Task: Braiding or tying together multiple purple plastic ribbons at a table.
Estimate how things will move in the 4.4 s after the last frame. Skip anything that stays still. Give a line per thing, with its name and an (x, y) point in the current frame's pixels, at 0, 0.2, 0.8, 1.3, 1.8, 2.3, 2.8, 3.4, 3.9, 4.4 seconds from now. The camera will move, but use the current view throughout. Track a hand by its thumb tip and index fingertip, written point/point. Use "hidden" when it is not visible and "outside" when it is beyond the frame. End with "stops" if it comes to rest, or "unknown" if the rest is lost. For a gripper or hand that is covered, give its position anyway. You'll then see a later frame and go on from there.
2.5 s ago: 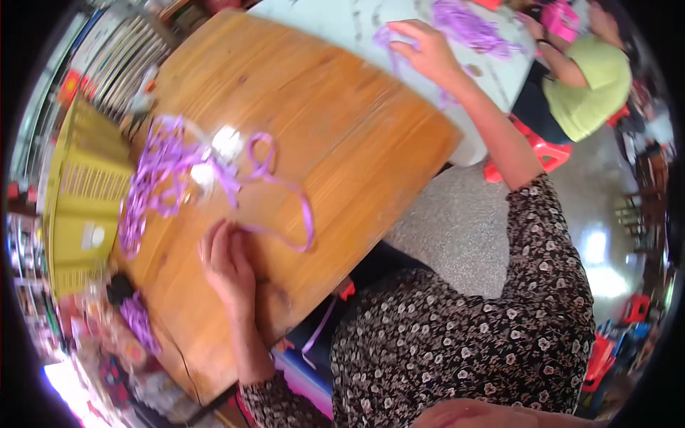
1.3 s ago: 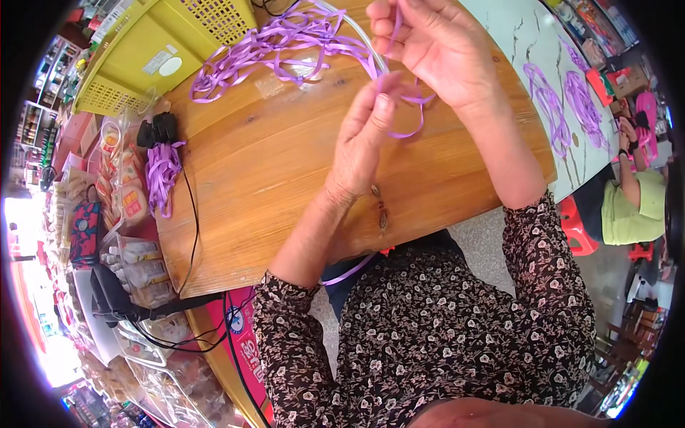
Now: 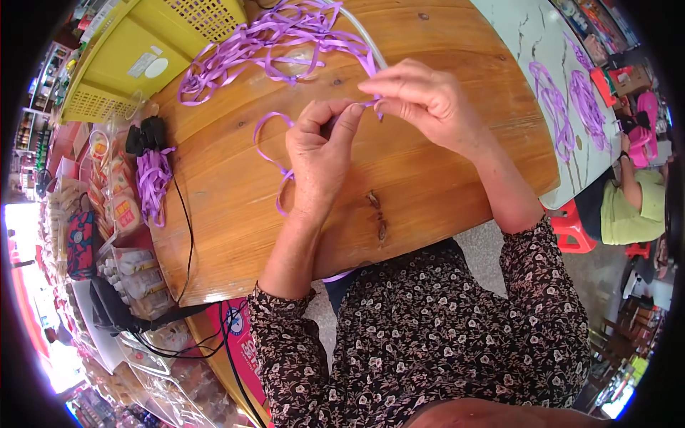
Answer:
right hand: (386, 103)/(368, 91) (388, 107)/(373, 96) (390, 106)/(372, 101) (376, 106)/(361, 91) (371, 116)/(363, 100) (376, 114)/(360, 101) (382, 115)/(369, 107) (382, 105)/(378, 90) (380, 103)/(373, 90) (380, 107)/(376, 98)

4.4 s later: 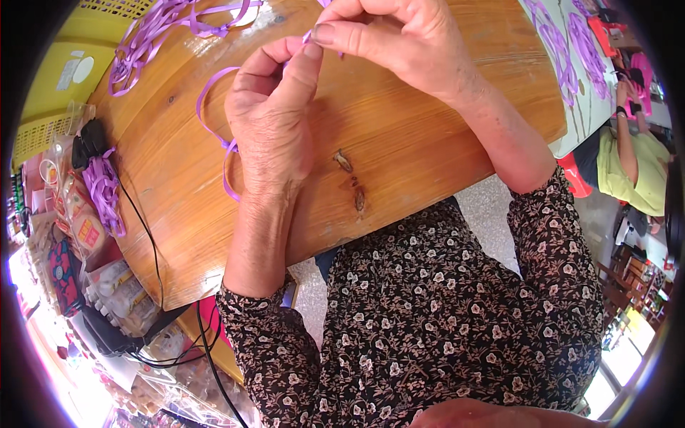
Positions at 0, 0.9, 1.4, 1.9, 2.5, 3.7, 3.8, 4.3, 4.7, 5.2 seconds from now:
purple ribbon strand: (209, 128) (210, 131) (204, 124) (203, 126) (204, 121) (192, 102) (191, 104) (313, 32) (278, 42) (219, 98)
left hand: (312, 49)/(307, 43) (306, 53)/(302, 43) (306, 57)/(304, 43) (300, 55)/(300, 44) (312, 53)/(308, 43) (289, 47)/(286, 43) (283, 47)/(281, 44) (271, 50)/(279, 44) (55, 150)/(60, 142) (110, 133)/(80, 150)
right hand: (330, 38)/(323, 27) (331, 27)/(324, 35) (330, 30)/(317, 38) (332, 36)/(324, 28) (336, 22)/(332, 21) (344, 18)/(340, 14) (344, 18)/(337, 12) (314, 132)/(265, 80) (349, 38)/(326, 35) (355, 10)/(335, 9)

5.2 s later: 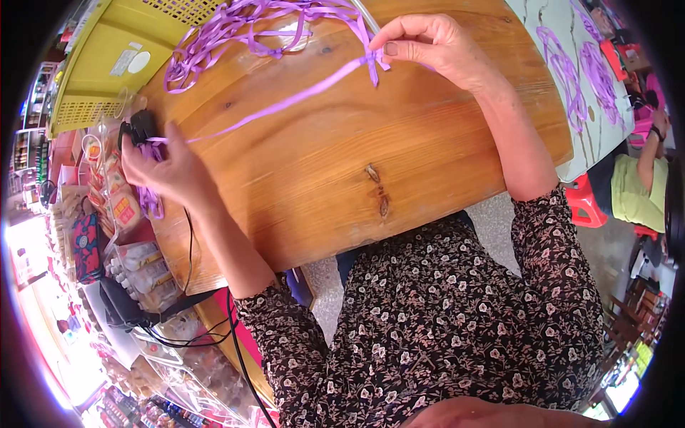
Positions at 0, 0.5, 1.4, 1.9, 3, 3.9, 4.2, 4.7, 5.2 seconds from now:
purple ribbon strand: (278, 107) (248, 116) (241, 148) (238, 147) (240, 142) (246, 140) (248, 138) (250, 142) (254, 138)
left hand: (172, 120)/(139, 127) (322, 79)/(319, 72) (332, 70)/(334, 69) (333, 74)/(335, 71) (348, 79)/(345, 70) (347, 81)/(350, 81) (355, 91)/(356, 86) (350, 79)/(348, 77) (351, 81)/(348, 73)
right hand: (391, 49)/(375, 46) (390, 53)/(378, 47) (387, 24)/(378, 18) (369, 67)/(354, 50) (363, 73)/(345, 60) (374, 75)/(359, 65) (384, 75)/(371, 76) (371, 76)/(372, 65) (371, 65)/(363, 68)

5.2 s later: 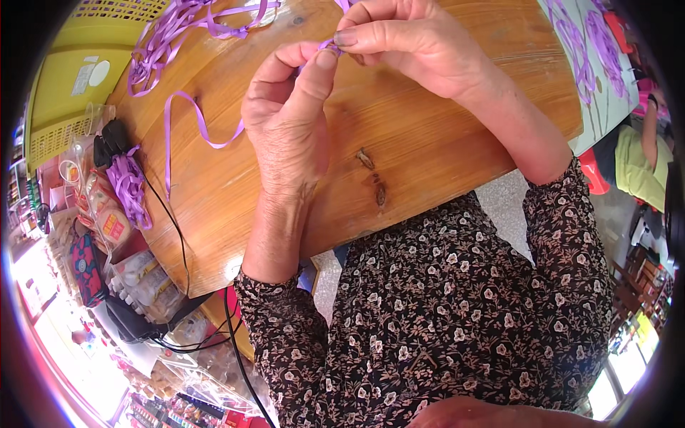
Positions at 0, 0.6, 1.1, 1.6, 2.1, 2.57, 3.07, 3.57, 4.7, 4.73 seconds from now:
purple ribbon strand: (218, 146) (219, 142) (220, 140) (221, 142) (221, 141) (219, 141) (209, 149) (293, 28) (320, 16) (317, 14)
left hand: (326, 58)/(321, 48) (314, 58)/(315, 47) (307, 55)/(316, 46) (319, 56)/(318, 44) (316, 57)/(314, 49) (322, 57)/(318, 51) (324, 58)/(317, 55) (285, 43)/(282, 36) (235, 103)/(234, 102) (214, 116)/(213, 114)
right hand: (350, 36)/(340, 40) (348, 35)/(339, 24) (350, 45)/(346, 33) (355, 32)/(350, 27) (359, 9)/(355, 8) (357, 47)/(344, 39) (382, 14)/(367, 2) outside outside outside

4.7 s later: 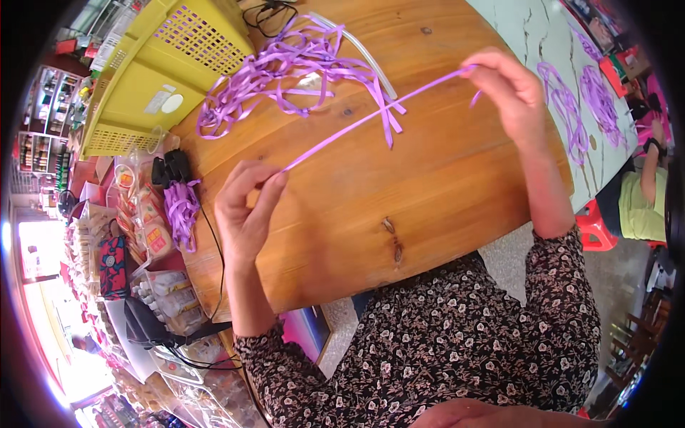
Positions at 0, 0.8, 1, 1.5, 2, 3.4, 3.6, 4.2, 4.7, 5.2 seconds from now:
purple ribbon strand: (366, 119) (400, 92) (375, 92) (369, 174) (351, 185) (347, 185) (345, 187) (351, 183) stops
left hand: (286, 177)/(284, 175) (199, 205)/(204, 201) (188, 194)/(192, 184) (299, 151)/(280, 127) (347, 167)/(318, 122) (329, 165)/(328, 151) (331, 166)/(331, 155) (334, 165)/(332, 153) (324, 165)/(318, 151) (330, 165)/(323, 152)
right hand: (472, 75)/(465, 67) (584, 60)/(576, 52) (593, 55)/(588, 45) (436, 84)/(415, 65) (357, 174)/(340, 151) (351, 159)/(330, 146) (348, 163)/(328, 148) (348, 163)/(342, 151) (357, 148)/(337, 124) (351, 155)/(341, 145)

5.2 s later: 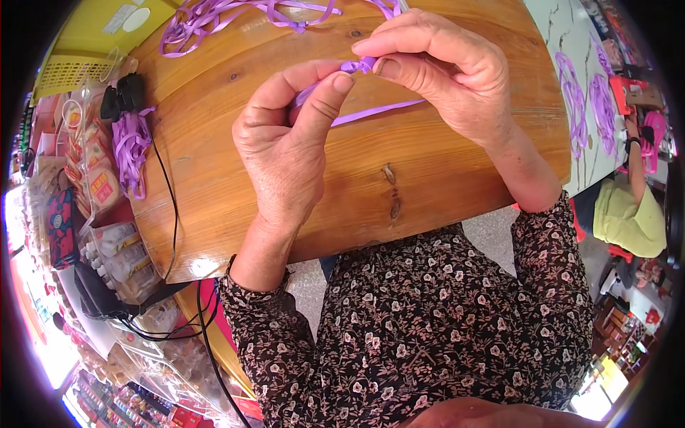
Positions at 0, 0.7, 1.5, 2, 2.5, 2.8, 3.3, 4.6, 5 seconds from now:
purple ribbon strand: (372, 111) (378, 110) (379, 110) (381, 112) (382, 111) (391, 109) stops
left hand: (343, 82)/(336, 64) (349, 86)/(344, 68) (358, 90)/(353, 80) (357, 92)/(355, 80) (349, 85)/(345, 67) (364, 90)/(361, 67) (348, 77)/(359, 67) (369, 100)/(368, 91) (369, 95)/(366, 87)
right hand: (381, 71)/(374, 54) (388, 72)/(384, 56) (398, 81)/(388, 63) (391, 86)/(381, 66) (398, 81)/(377, 46) (402, 84)/(381, 49) (396, 79)/(389, 59) (430, 94)/(414, 67) (414, 87)/(402, 65)

